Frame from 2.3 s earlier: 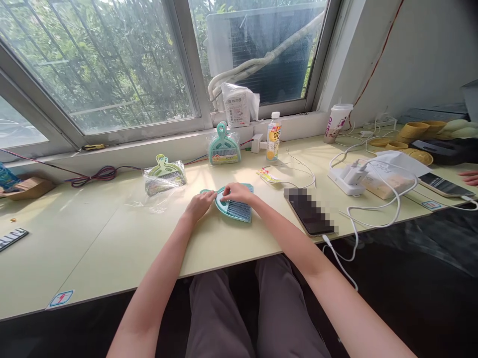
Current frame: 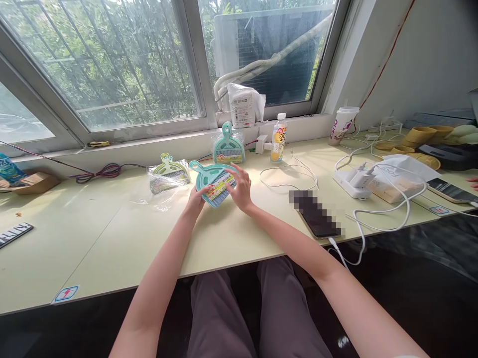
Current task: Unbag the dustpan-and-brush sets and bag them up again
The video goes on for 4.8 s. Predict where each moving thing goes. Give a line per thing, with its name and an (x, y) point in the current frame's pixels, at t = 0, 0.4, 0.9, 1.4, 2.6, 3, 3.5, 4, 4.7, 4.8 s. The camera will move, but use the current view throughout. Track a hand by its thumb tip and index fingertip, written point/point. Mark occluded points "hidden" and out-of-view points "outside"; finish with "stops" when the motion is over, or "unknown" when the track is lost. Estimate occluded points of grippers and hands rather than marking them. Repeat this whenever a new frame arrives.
teal dustpan-and-brush set: (215, 184) (216, 181) (222, 179) (225, 180) (218, 188) (217, 188) (217, 185) (218, 181) (219, 177) (218, 177)
yellow printed label card: (220, 185) (221, 184) (228, 181) (231, 181) (224, 189) (224, 189) (224, 186) (225, 182) stops
clear plastic bag: (162, 190) (162, 190) (162, 190) (174, 181) (172, 187) (170, 181) (189, 165) (193, 160) stops
left hand: (211, 186)/(210, 181) (213, 187)/(210, 179) (192, 184)/(187, 178) (187, 195)/(198, 184) (189, 197)/(195, 194) (183, 193)/(189, 180) (191, 190)/(199, 173) (195, 192)/(203, 170) (188, 177)/(182, 169) (194, 178)/(189, 169)
right hand: (228, 183)/(226, 175) (224, 183)/(224, 183) (230, 180)/(231, 180) (232, 181)/(234, 180) (224, 187)/(226, 186) (224, 187)/(226, 186) (224, 184)/(226, 182) stops

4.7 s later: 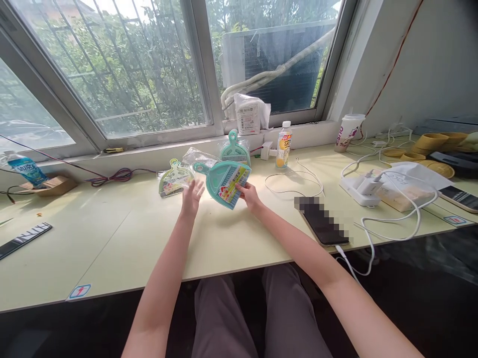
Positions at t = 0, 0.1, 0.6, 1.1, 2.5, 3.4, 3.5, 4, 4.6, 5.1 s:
teal dustpan-and-brush set: (226, 182) (224, 182) (226, 179) (228, 177) (227, 173) (227, 171) (232, 169) (228, 174) (224, 178) (218, 183)
yellow printed label card: (233, 184) (232, 184) (233, 182) (236, 182) (232, 182) (231, 180) (235, 177) (232, 182) (228, 184) (220, 186)
clear plastic bag: (200, 163) (204, 164) (214, 166) (225, 171) (227, 173) (227, 171) (232, 169) (228, 174) (224, 178) (218, 183)
left hand: (196, 181)/(190, 174) (201, 182)/(197, 174) (213, 186)/(213, 176) (226, 191)/(218, 180) (218, 187)/(210, 180) (222, 187)/(210, 178) (230, 190)/(219, 180) (223, 186)/(221, 180) (215, 190)/(218, 184) (206, 192)/(208, 189)
right hand: (234, 183)/(235, 183) (233, 184)/(234, 184) (233, 182)/(234, 182) (234, 181)/(236, 182) (235, 181)/(236, 181) (237, 179)/(239, 177) (240, 176)/(243, 175) (236, 181)/(239, 178) (236, 180)/(234, 183) (240, 184)/(237, 182)

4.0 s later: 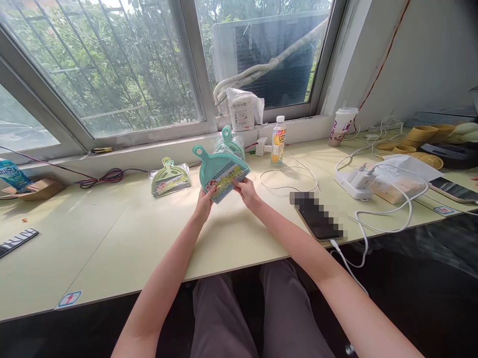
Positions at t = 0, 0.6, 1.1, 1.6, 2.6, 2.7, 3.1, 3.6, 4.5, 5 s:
teal dustpan-and-brush set: (221, 172) (217, 176) (211, 181) (220, 182) (212, 178) (206, 178) (177, 182) (186, 176) (168, 180) (168, 181)
yellow printed label card: (226, 180) (222, 182) (214, 184) (224, 186) (214, 186) (208, 186) (180, 189) (188, 183) (170, 185) (169, 187)
clear plastic bag: (221, 172) (217, 176) (211, 181) (220, 182) (212, 179) (206, 179) (177, 183) (186, 177) (168, 180) (168, 181)
left hand: (217, 185)/(215, 179) (208, 189)/(212, 183) (199, 191)/(202, 188) (214, 197)/(213, 195) (199, 190)/(196, 185) (191, 190)/(185, 183) (164, 208)/(165, 198) (160, 200)/(167, 193) (176, 194)/(179, 188) (176, 194)/(178, 187)
right hand: (230, 179)/(233, 176) (230, 178)/(228, 181) (234, 182)/(231, 180) (238, 178)/(238, 177) (224, 188)/(230, 175) (217, 187)/(223, 175) (192, 189)/(196, 179) (196, 185)/(202, 176) (192, 175)/(195, 166) (239, 163)/(246, 157)

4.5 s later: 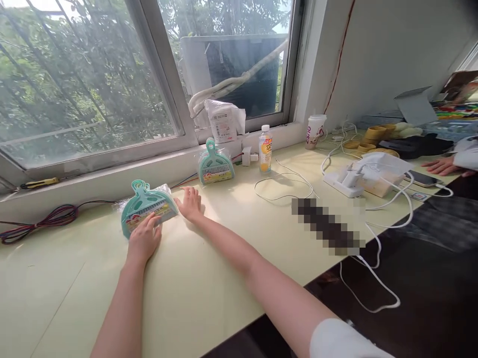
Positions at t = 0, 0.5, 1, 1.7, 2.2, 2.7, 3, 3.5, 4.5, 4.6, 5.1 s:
teal dustpan: (214, 166) (214, 165) (214, 166) (213, 172) (204, 198) (205, 197) (199, 199) (197, 199) (187, 198) stops
teal brush with blue bristles: (214, 167) (214, 166) (214, 167) (213, 173) (204, 198) (206, 197) (201, 199) (198, 199) (189, 198) stops
yellow printed label card: (217, 176) (216, 175) (216, 176) (214, 184) (210, 210) (213, 209) (209, 209) (210, 203) (198, 200) stops
clear plastic bag: (214, 166) (214, 165) (214, 166) (213, 171) (208, 199) (215, 202) (211, 205) (208, 203) (189, 197) stops
left hand: (160, 226)/(162, 218) (159, 226)/(161, 217) (159, 227)/(161, 217) (158, 226)/(160, 217) (168, 206)/(179, 205) (197, 206)/(192, 201) (196, 210)/(190, 204) (187, 213)/(186, 210) (180, 212)/(179, 207) stops
right hand: (177, 199)/(180, 187) (229, 177)/(235, 170) (232, 176)/(234, 173) (225, 180)/(228, 179) (221, 200)/(227, 198) (225, 210)/(219, 213) (221, 206)/(220, 207) (232, 193)/(227, 200) (218, 184)/(217, 177) (219, 183)/(216, 178) (212, 189)/(209, 194)

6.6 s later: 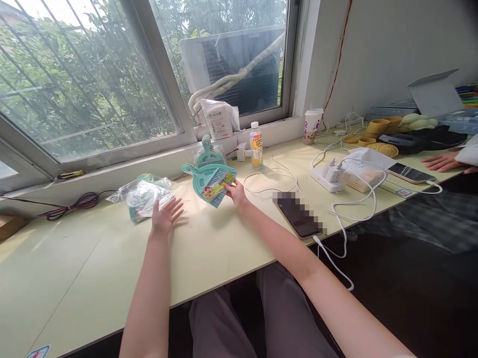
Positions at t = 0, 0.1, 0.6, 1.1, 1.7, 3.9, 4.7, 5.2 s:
teal dustpan: (212, 183) (209, 185) (198, 200) (208, 209) (208, 213) (212, 220) (210, 213) (208, 205)
teal brush with blue bristles: (213, 183) (210, 185) (198, 202) (207, 210) (230, 192) (211, 219) (211, 214) (209, 207)
yellow printed label card: (218, 187) (216, 189) (235, 177) (261, 183) (261, 183) (261, 183) (261, 183) (256, 180)
clear plastic bag: (142, 194) (154, 215) stops
left hand: (158, 200)/(175, 198) (177, 196)/(192, 197) (182, 201)/(186, 200) (195, 196)/(200, 196) (196, 203)/(200, 202) (204, 203)/(204, 206) (201, 207)/(205, 206) (199, 206)/(201, 202)
right hand: (221, 183)/(227, 180) (219, 185)/(224, 182) (241, 175)/(231, 184) (211, 191)/(212, 196) (223, 181)/(220, 192) unknown

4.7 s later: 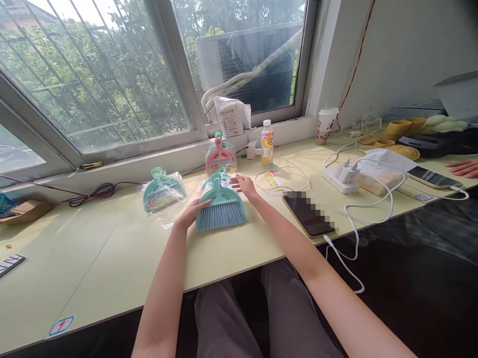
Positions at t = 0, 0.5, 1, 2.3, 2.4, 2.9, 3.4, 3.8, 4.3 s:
teal dustpan: (220, 207) (218, 199) (213, 196) (220, 203) (221, 203) (214, 197) (207, 192) (209, 193) (213, 193)
teal brush with blue bristles: (220, 208) (219, 201) (214, 198) (219, 205) (220, 205) (214, 199) (208, 193) (210, 195) (214, 193)
yellow printed label card: (272, 181) (266, 178) (265, 178) (219, 214) (220, 214) (218, 209) (212, 199) (224, 211) (216, 204)
left hand: (212, 201)/(215, 200) (209, 199)/(211, 196) (205, 196)/(206, 193) (213, 202)/(213, 202) (215, 203)/(213, 204) (209, 198)/(210, 195) (200, 194)/(199, 192) (201, 194)/(201, 191) (209, 201)/(207, 193)
right hand: (236, 177)/(232, 181) (269, 181)/(265, 181) (267, 182)/(266, 178) (216, 208)/(214, 204) (215, 206)/(216, 205) (215, 199)/(219, 198) (224, 198)/(226, 197) (229, 199)/(229, 199) (226, 192)/(227, 193)

